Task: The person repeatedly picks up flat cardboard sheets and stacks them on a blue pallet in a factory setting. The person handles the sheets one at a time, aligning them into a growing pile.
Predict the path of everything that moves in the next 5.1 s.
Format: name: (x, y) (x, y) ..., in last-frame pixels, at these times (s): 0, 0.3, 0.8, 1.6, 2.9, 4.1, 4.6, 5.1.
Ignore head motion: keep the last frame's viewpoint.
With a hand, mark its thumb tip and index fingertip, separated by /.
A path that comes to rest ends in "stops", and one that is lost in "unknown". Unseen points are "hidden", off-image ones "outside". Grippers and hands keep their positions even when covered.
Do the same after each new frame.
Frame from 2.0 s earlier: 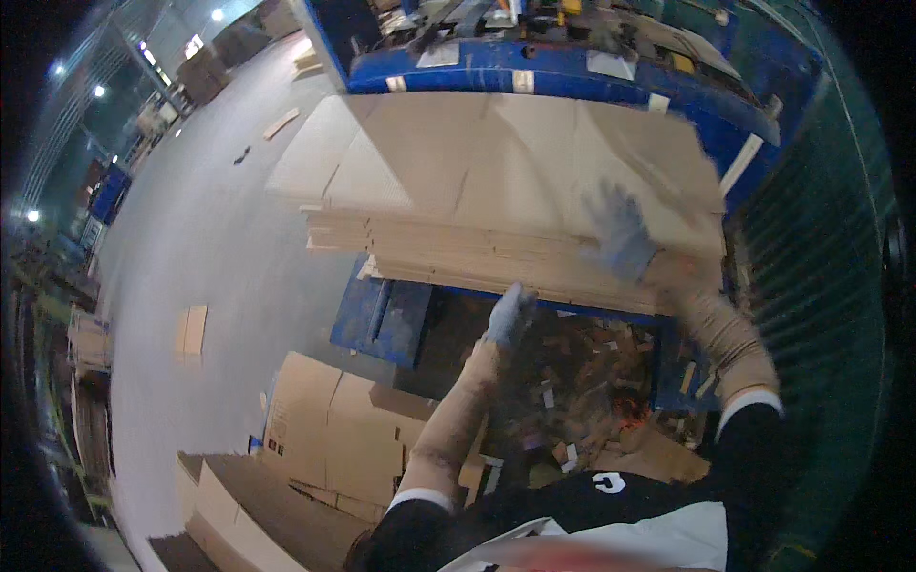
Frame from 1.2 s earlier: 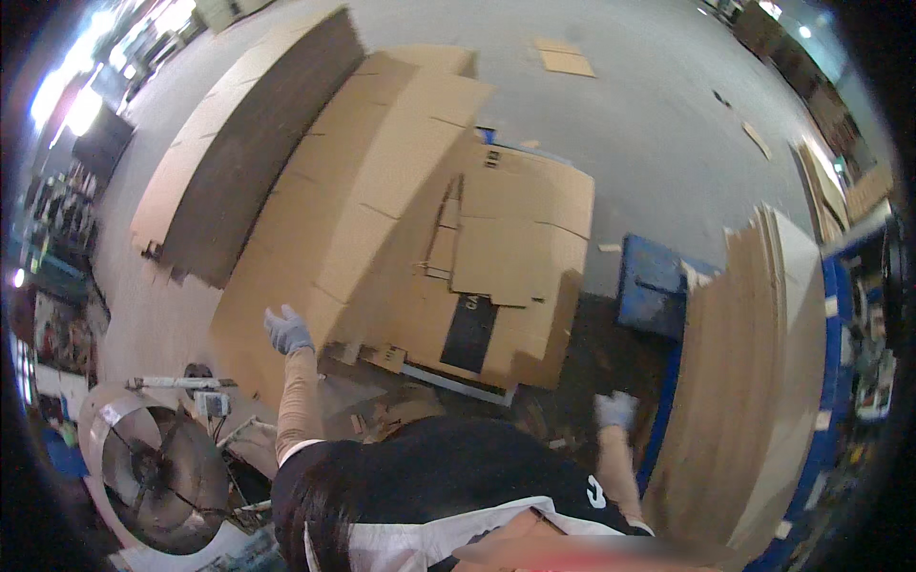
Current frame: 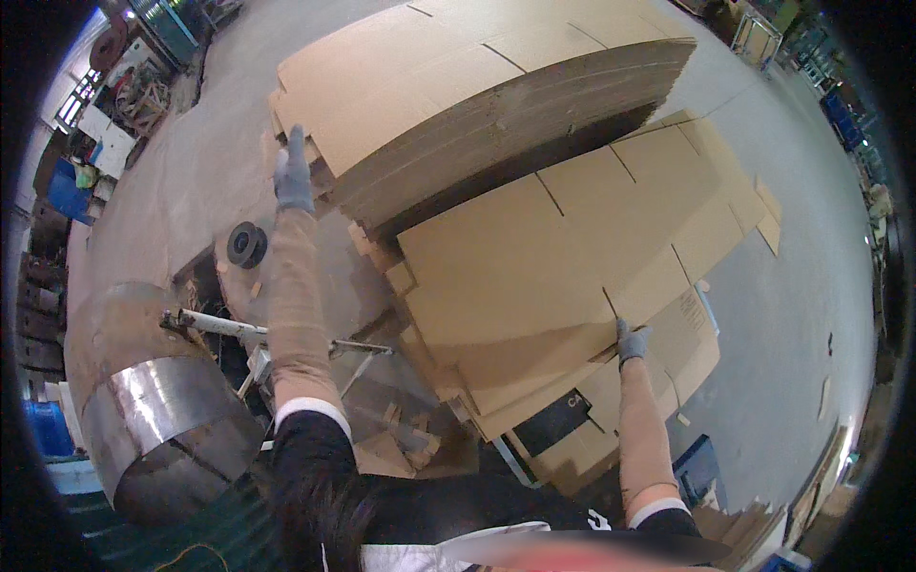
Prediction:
tan slotted cardboard sheet: (580, 250) (605, 166) stops
bundle of flat cardboard sheets: (458, 64) (463, 55) (469, 81) (551, 169) (659, 358) (691, 433) outside outside
left hand: (302, 134)/(294, 138) (319, 129)/(317, 132) (387, 174)/(391, 176) (358, 276)/(381, 270) (582, 476)/(588, 426) (615, 404)/(621, 419) (645, 546)/(649, 541) outside
right hand: (618, 318)/(646, 322) (629, 324)/(663, 327) (580, 199)/(566, 201) (655, 322)/(630, 309) (720, 423)/(742, 363) outside unknown

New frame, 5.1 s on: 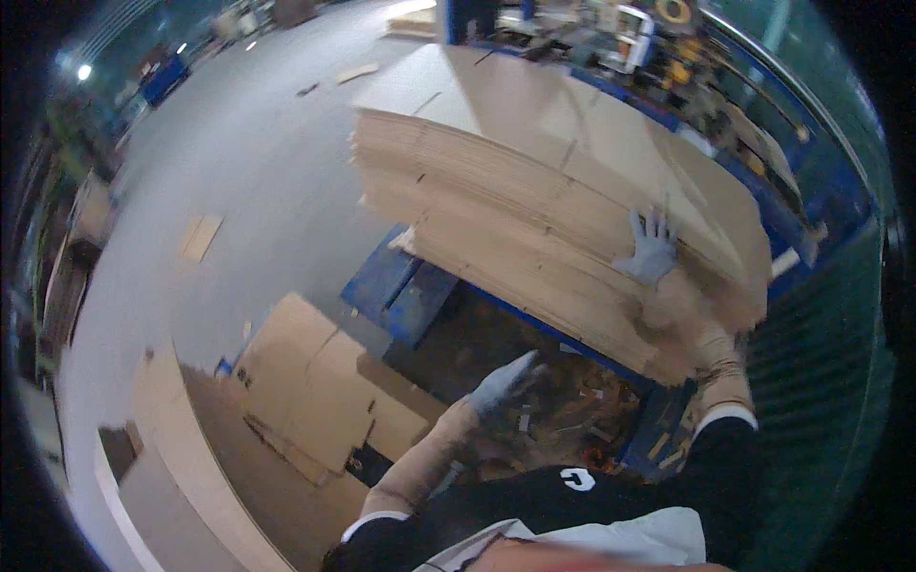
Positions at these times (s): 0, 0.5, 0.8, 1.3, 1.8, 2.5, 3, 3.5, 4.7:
pale slotted cardboard sheet: (165, 522) (165, 522) (165, 522) outside (252, 552) (246, 506) (261, 520) (247, 525) (249, 536)
left hand: (531, 382)/(538, 357) outside/(390, 566) outside outside outside outside outside outside outside
right hand: (640, 239)/(647, 216) (556, 277)/(563, 260) (415, 446)/(400, 427) (280, 566)/(287, 557) outside (245, 500)/(248, 497) (282, 526)/(285, 515) (249, 529)/(250, 499) (288, 532)/(296, 499)

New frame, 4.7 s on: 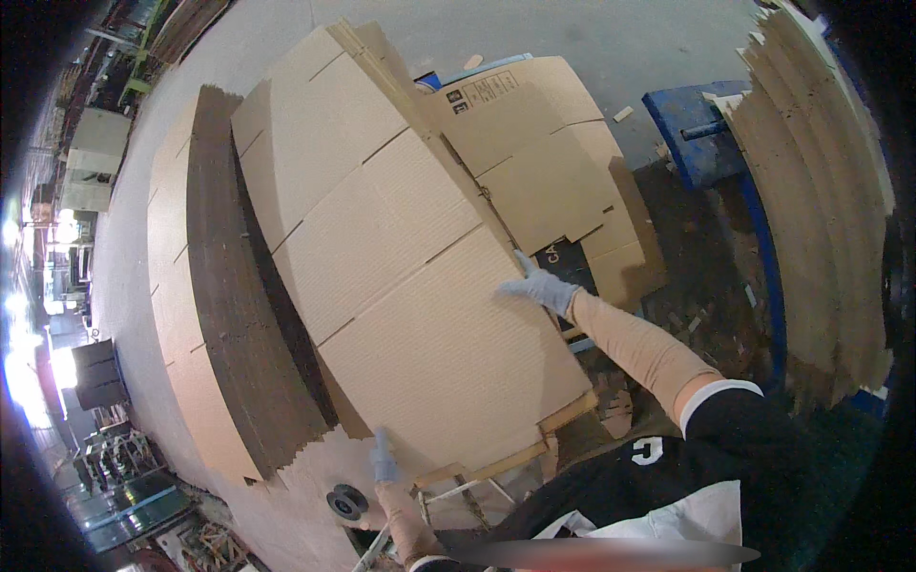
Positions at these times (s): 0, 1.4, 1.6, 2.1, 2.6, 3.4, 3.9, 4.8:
bundle of flat cardboard sheets: (408, 279) (369, 277) (421, 236) (448, 210) (467, 180) (704, 239) hidden hidden
left hand: (377, 428)/(390, 431) (465, 477)/(441, 429) (499, 387)/(492, 354) (523, 335)/(521, 340) (488, 308)/(521, 289) (591, 267)/(612, 255) (859, 234)/(853, 215) unknown
right hand: (497, 290)/(516, 252) (414, 253)/(401, 241) (413, 120)/(388, 150) (364, 287)/(414, 104) (462, 177)/(480, 44) unknown

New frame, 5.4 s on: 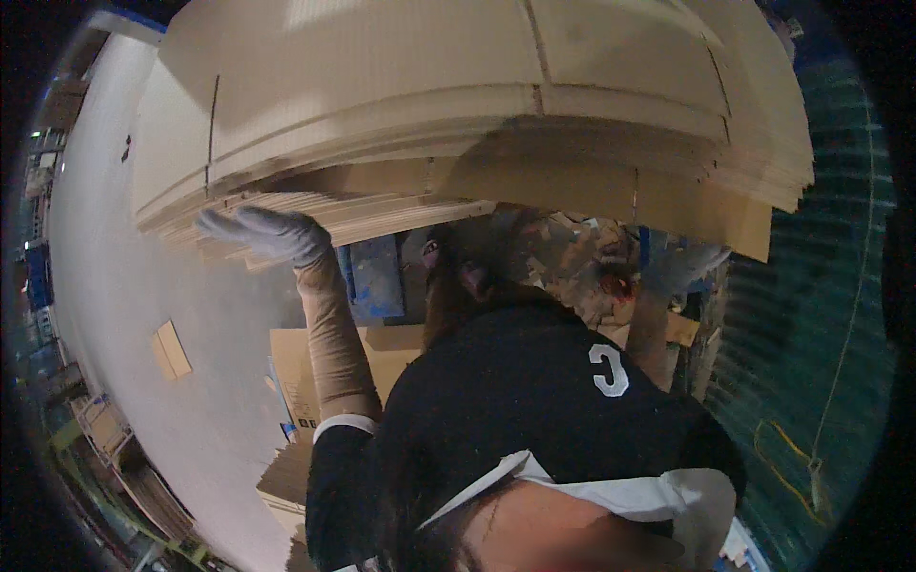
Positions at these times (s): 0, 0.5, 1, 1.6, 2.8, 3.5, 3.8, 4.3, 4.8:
bundle of flat cardboard sheets: (458, 86) (434, 49) (445, 43) (437, 74) (498, 92) hidden hidden hidden hidden
creased cardboard box blank: (458, 64) (422, 23) outside (435, 49) (549, 32) (390, 40) (468, 43) (474, 5) outside
left hand: (260, 205)/(211, 204) (313, 145)/(262, 131) (197, 203)/(179, 186) (218, 272)/(202, 278) (137, 227)/(127, 216) (152, 244)/(143, 231) (285, 213)/(303, 168) (275, 157)/(291, 103) (276, 127)/(277, 64)
right hand: (707, 224)/(737, 232) (732, 157)/(750, 163) (729, 98)/(743, 80) outside (790, 213)/(797, 211) (679, 253)/(697, 218) (629, 219)/(612, 186) (626, 161)/(635, 101) (624, 125)/(630, 60)

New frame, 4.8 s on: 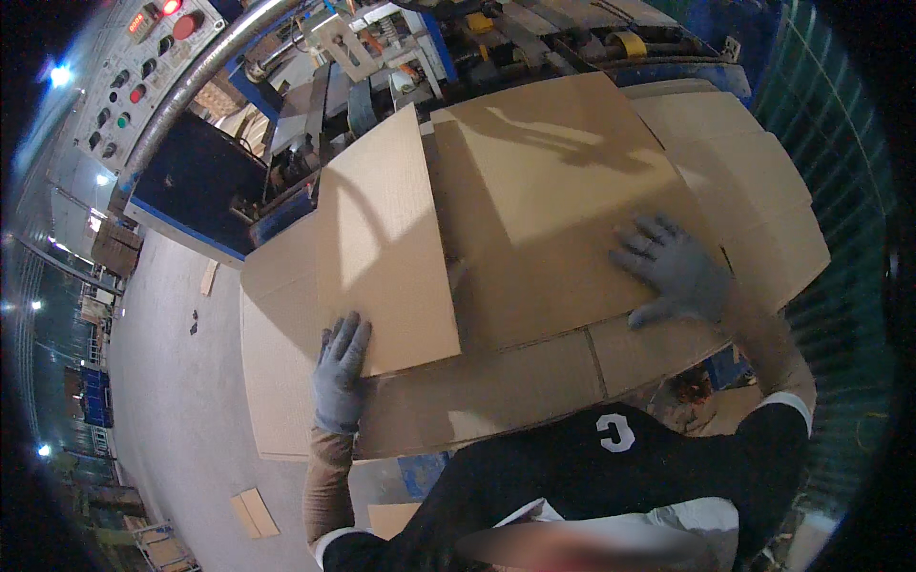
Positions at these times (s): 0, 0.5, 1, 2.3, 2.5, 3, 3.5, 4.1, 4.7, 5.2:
creased cardboard box blank: (494, 222) (487, 157) (465, 87) hidden hidden hidden hidden hidden hidden hidden
creased cardboard box blank: (515, 375) (515, 375) (515, 375) (528, 293) (527, 281) (497, 216) (467, 113) hidden hidden hidden
creased cardboard box blank: hidden hidden hidden hidden hidden (517, 265) (517, 265) (517, 265) (515, 248) (521, 295)
left hand: (374, 359)/(366, 314) (358, 262)/(350, 225) (277, 349)/(266, 343) (386, 423)/(393, 394) (414, 413)/(430, 384) (395, 351)/(397, 309) (385, 200)/(373, 176) (286, 408)/(275, 424) (223, 411)/(214, 397) (365, 431)/(360, 407)
right hand: (632, 297)/(621, 238) (603, 196)/(597, 167) (739, 195)/(760, 185) (668, 380)/(651, 366) (660, 370)/(640, 352) (621, 290)/(613, 234) (566, 169)/(562, 146) (798, 241)/(799, 237) (804, 192)/(800, 180) (672, 375)/(652, 356)

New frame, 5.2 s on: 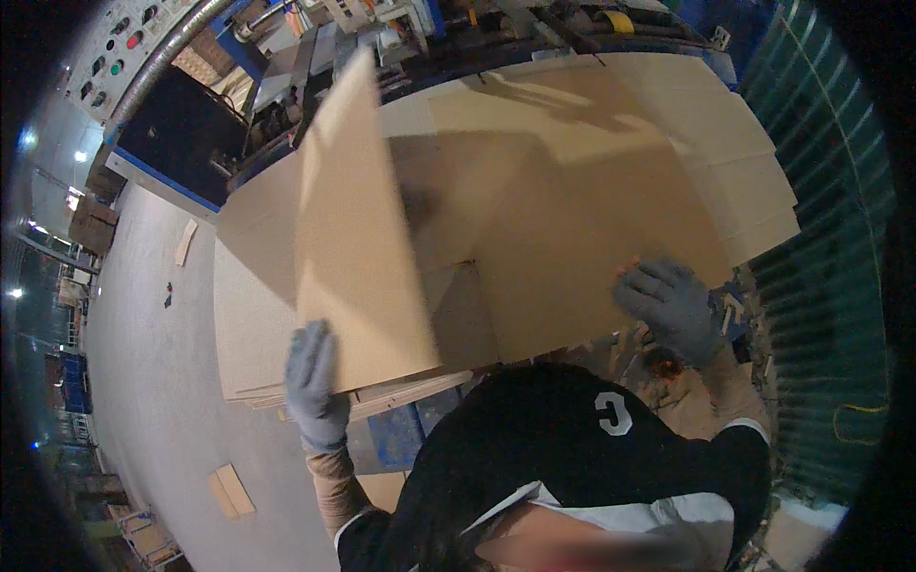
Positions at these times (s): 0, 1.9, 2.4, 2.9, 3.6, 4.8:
creased cardboard box blank: (494, 229) (510, 3) hidden hidden hidden hidden
creased cardboard box blank: hidden (519, 195) (486, 189) (515, 217) (467, 133) hidden
creased cardboard box blank: hidden hidden (512, 311) (512, 311) (512, 311) (488, 202)
left hand: (334, 369)/(329, 341) (237, 365)/(234, 360) (214, 353)/(209, 337) (389, 358)/(403, 321) (391, 238)/(391, 193) (228, 388)/(225, 378)
right hand: (649, 314)/(627, 292) (758, 202)/(766, 201) (783, 175)/(777, 166) (632, 322)/(611, 305) (570, 202)/(561, 159) (778, 186)/(773, 184)

